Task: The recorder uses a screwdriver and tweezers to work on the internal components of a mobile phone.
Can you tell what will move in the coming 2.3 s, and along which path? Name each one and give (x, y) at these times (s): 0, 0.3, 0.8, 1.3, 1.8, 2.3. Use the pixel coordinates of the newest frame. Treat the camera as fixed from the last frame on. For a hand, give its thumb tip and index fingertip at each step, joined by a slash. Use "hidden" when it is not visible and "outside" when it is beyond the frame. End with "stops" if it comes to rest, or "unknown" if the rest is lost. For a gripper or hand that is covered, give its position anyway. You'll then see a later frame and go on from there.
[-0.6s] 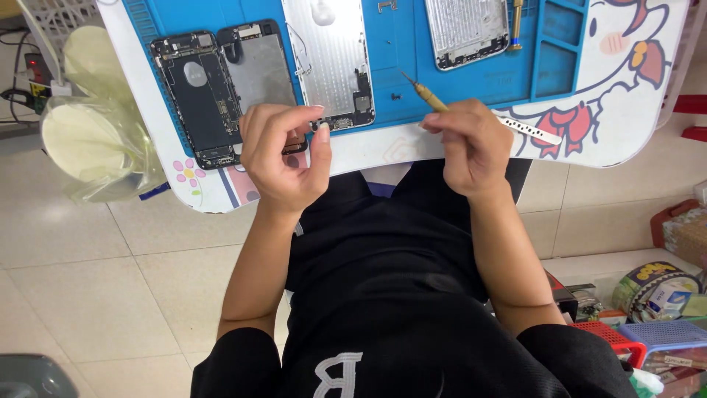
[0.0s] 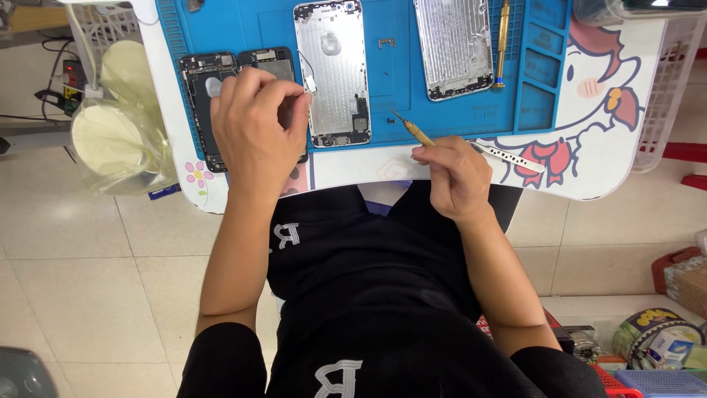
gold precision screwdriver: (420, 135) (418, 133) (424, 133) (398, 177) (394, 187) (384, 218)
small black phone component with thin wire: (309, 82) (313, 86) (331, 112) (388, 200) (377, 208) (370, 239)
left hand: (311, 97)/(298, 95) (312, 95)/(299, 99) (323, 122)/(315, 126) (383, 203)/(376, 198) (370, 217)/(364, 195) (378, 245)/(379, 221)
right hand: (432, 149)/(423, 149) (428, 148)/(421, 147) (434, 148)/(422, 148) (388, 210)/(394, 190) (386, 212)/(393, 203) (378, 247)/(384, 228)

